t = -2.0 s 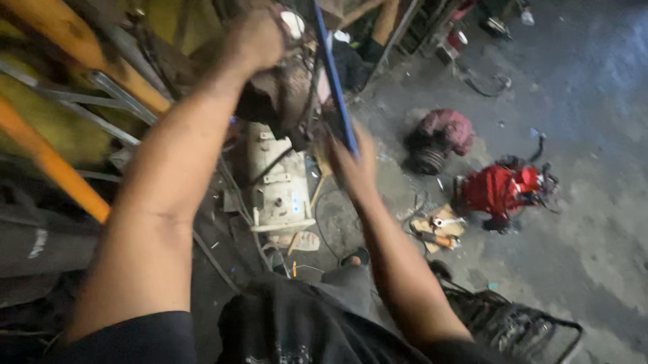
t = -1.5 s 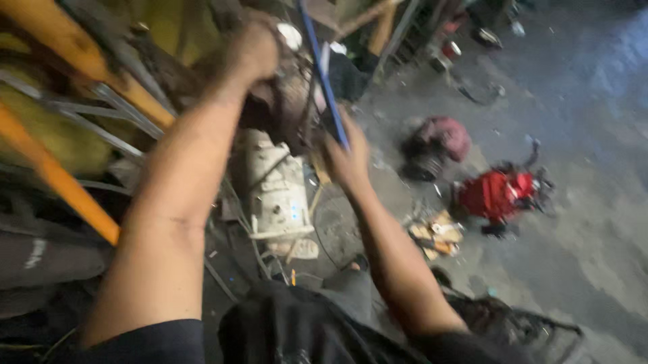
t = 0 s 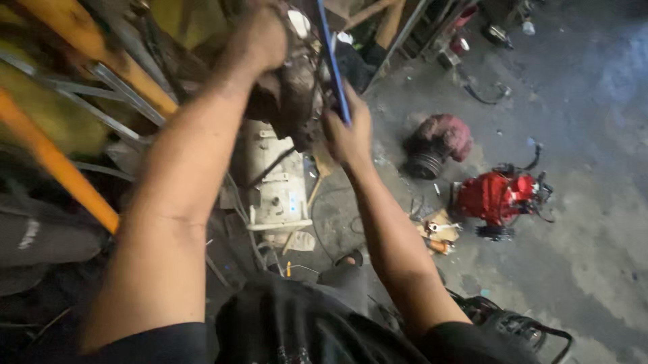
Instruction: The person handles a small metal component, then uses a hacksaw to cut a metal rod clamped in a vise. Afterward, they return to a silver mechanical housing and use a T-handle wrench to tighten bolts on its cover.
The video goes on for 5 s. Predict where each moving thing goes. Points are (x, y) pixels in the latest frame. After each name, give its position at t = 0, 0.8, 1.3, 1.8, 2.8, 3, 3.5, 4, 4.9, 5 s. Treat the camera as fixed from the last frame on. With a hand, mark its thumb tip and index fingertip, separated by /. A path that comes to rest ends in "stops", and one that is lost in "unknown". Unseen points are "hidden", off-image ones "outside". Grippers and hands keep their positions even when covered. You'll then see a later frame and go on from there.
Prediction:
blue-framed hacksaw: (329, 49) (350, 134) (355, 135) (353, 133) (355, 131) (330, 45) (328, 60) (339, 51) (349, 108) (334, 60)
left hand: (290, 38)/(292, 23) (289, 33)/(286, 27) (291, 37)/(288, 32) (285, 40)/(281, 35) (293, 33)/(288, 30) (292, 33)/(288, 29) (289, 33)/(287, 27) (283, 39)/(287, 32) (290, 37)/(291, 29) (293, 38)/(292, 30)
right hand: (337, 125)/(345, 98) (360, 215)/(359, 186) (371, 234)/(368, 201) (367, 225)/(366, 192) (370, 225)/(370, 198) (340, 121)/(350, 95) (335, 135)/(344, 107) (338, 120)/(340, 108) (359, 194)/(357, 167) (341, 133)/(343, 108)

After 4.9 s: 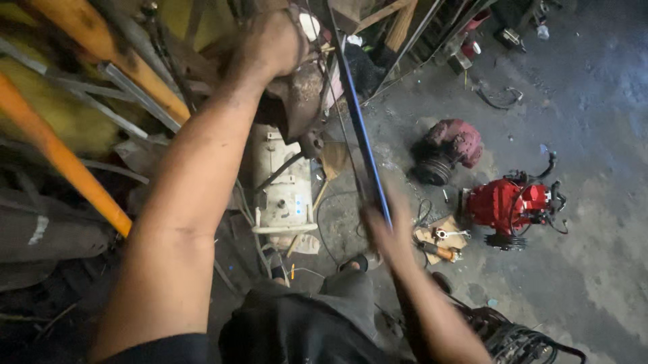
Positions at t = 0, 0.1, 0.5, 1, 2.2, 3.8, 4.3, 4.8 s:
blue-framed hacksaw: (353, 106) (339, 55) (356, 112) (361, 134) (338, 61) (348, 64) (351, 70) (344, 64)
right hand: (361, 195)/(360, 166) (344, 132)/(347, 105) (363, 199)/(367, 171) (371, 228)/(371, 197) (343, 120)/(345, 97) (346, 120)/(343, 100) (342, 115)/(342, 95) (340, 117)/(341, 89)

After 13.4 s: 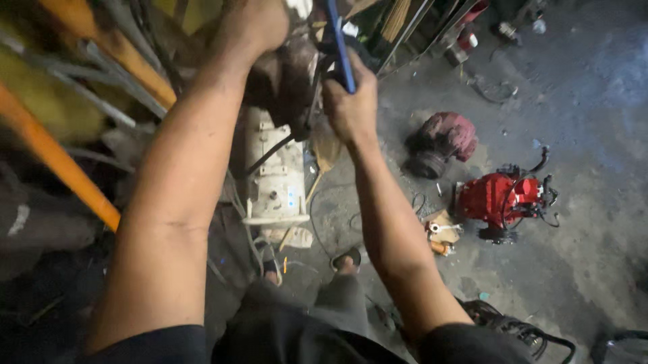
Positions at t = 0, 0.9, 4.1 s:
blue-framed hacksaw: (337, 38) (481, 102) hidden
left hand: (279, 7)/(282, 2) (326, 31)/(315, 24) outside
right hand: (333, 99)/(341, 71) (443, 194)/(446, 180) outside

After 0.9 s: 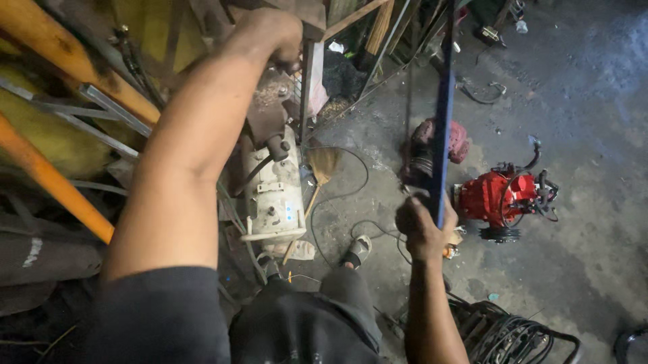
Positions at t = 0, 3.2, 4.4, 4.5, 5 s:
left hand: (298, 59)/(288, 53) outside (301, 157)/(297, 151) (298, 163)/(295, 156) (332, 155)/(330, 149)
right hand: (415, 198)/(418, 185) outside (331, 174)/(335, 170) (330, 176)/(334, 171) (341, 167)/(345, 171)

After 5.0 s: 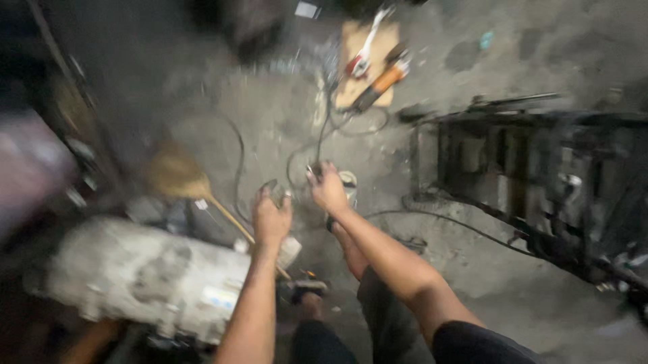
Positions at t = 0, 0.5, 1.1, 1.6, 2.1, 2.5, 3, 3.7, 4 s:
short dark metal rod piece: (313, 172) (497, 48) outside outside outside outside outside outside outside
small metal rod piece: (270, 186) (448, 45) outside outside outside outside outside outside outside
left hand: (287, 195)/(271, 182) (476, 69)/(446, 33) outside outside outside outside outside outside outside
right hand: (307, 173)/(314, 165) (491, 46)/(491, 33) outside outside outside outside outside outside outside

